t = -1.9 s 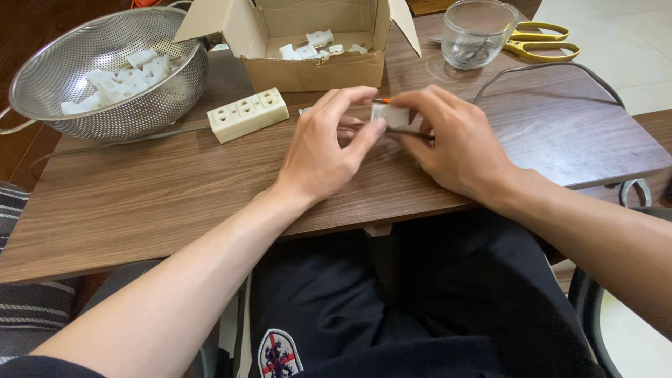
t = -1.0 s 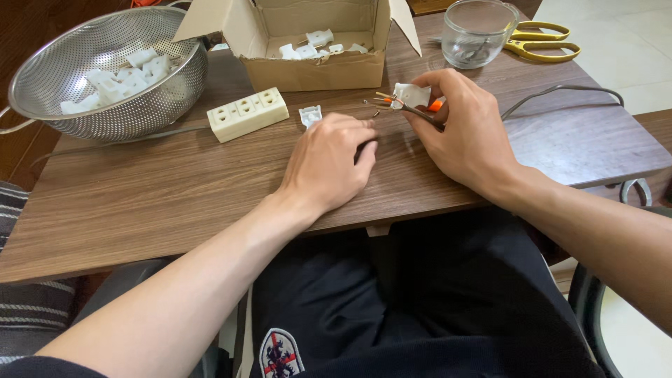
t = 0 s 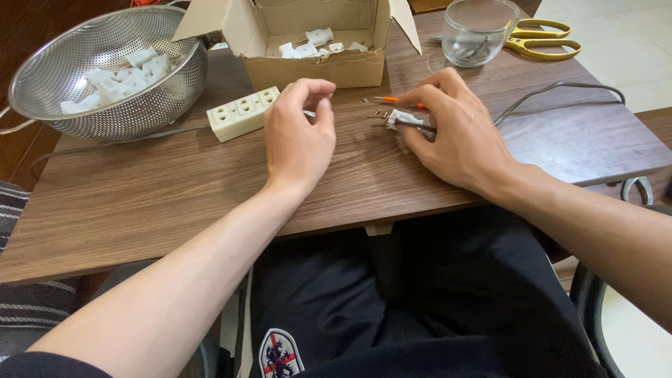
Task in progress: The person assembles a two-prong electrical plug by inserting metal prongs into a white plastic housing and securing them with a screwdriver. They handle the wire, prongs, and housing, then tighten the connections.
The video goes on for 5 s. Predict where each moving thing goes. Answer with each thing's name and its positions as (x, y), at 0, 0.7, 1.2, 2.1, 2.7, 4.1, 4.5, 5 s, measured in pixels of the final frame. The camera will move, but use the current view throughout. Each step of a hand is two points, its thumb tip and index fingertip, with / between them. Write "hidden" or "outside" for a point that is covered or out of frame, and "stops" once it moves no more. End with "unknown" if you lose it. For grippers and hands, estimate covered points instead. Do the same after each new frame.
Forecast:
grey power cord with metal prongs: (423, 127) (421, 148) (420, 149) (368, 151) (410, 146) (417, 140) stops
orange screwdriver: (420, 104) (420, 104) (420, 104) (420, 104) (427, 100) (430, 85) stops
left hand: (324, 103)/(335, 91) (375, 105)/(380, 112) (373, 105)/(369, 99) (347, 92)/(351, 93) (353, 94)/(358, 95) (351, 100)/(354, 95) (356, 104)/(360, 100) (357, 105)/(361, 100)
right hand: (405, 130)/(399, 105) (383, 138)/(380, 136) (381, 138)/(369, 130) (381, 157)/(376, 154) (436, 109)/(439, 93) (438, 73)/(432, 83) (442, 72)/(435, 87) (444, 67)/(437, 92)

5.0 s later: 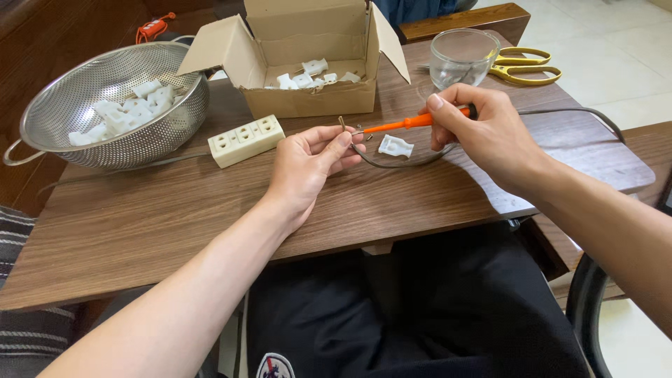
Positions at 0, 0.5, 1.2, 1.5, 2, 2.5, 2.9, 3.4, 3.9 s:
right hand: (430, 97)/(425, 120) (424, 112)/(421, 108) (428, 102)/(423, 111) (429, 100)/(424, 112) (427, 105)/(421, 114) (421, 115)/(422, 113) (423, 116)/(418, 116) (430, 111)/(418, 109) (432, 100)/(418, 117)

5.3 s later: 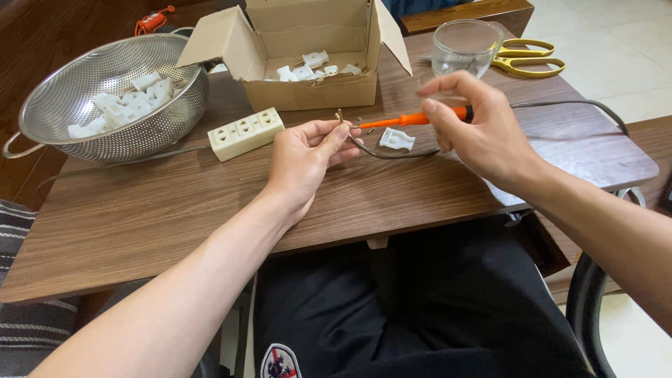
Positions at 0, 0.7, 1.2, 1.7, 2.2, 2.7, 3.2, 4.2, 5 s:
left hand: (348, 127)/(353, 129) (346, 127)/(352, 127) (346, 126)/(353, 127) (339, 117)/(345, 119) (341, 118)/(347, 119) (344, 121)/(348, 121) stops
right hand: (426, 104)/(420, 98) (427, 101)/(422, 104) (421, 105)/(421, 105) (420, 108)/(410, 109) (426, 99)/(415, 102) (429, 93)/(418, 111) (424, 100)/(423, 106) (419, 106)/(423, 115) (418, 105)/(422, 116)

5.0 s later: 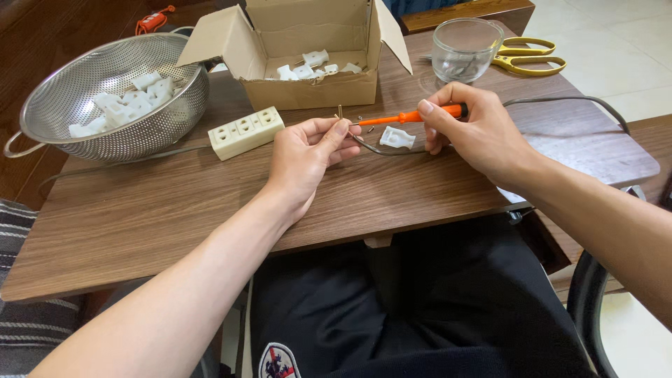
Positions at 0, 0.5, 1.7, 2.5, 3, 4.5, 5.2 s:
right hand: (418, 103)/(422, 114) (419, 102)/(424, 122) (422, 103)/(425, 115) (422, 103)/(426, 112) (419, 110)/(423, 120) (424, 97)/(429, 130) (416, 118)/(418, 124)

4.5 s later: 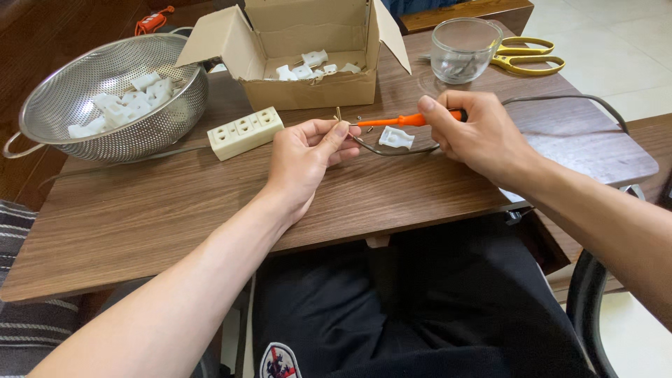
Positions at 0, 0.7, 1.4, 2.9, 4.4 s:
left hand: (346, 122)/(349, 125) (344, 122)/(347, 124) (344, 123)/(348, 126) (337, 116)/(342, 117) (339, 118)/(334, 119)
right hand: (423, 98)/(428, 130) (415, 118)/(417, 124) (413, 114)/(416, 130) (414, 104)/(416, 121) (415, 110)/(414, 121)

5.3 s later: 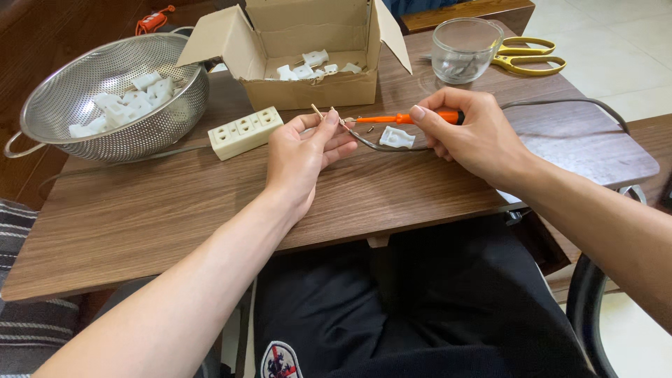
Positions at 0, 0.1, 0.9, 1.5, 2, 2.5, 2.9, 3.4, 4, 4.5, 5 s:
left hand: (335, 110)/(334, 116) (336, 110)/(337, 116) (338, 117)/(341, 113) (335, 119)/(342, 115) (338, 119)/(343, 113) stops
right hand: (414, 111)/(414, 120) (414, 114)/(414, 119) (412, 119)/(412, 115) (416, 113)/(416, 117) (419, 111)/(417, 117) (417, 116)/(417, 119) (418, 108)/(410, 118) (410, 119)/(407, 109) (426, 107)/(411, 113) (414, 113)/(414, 101) (422, 103)/(411, 114)

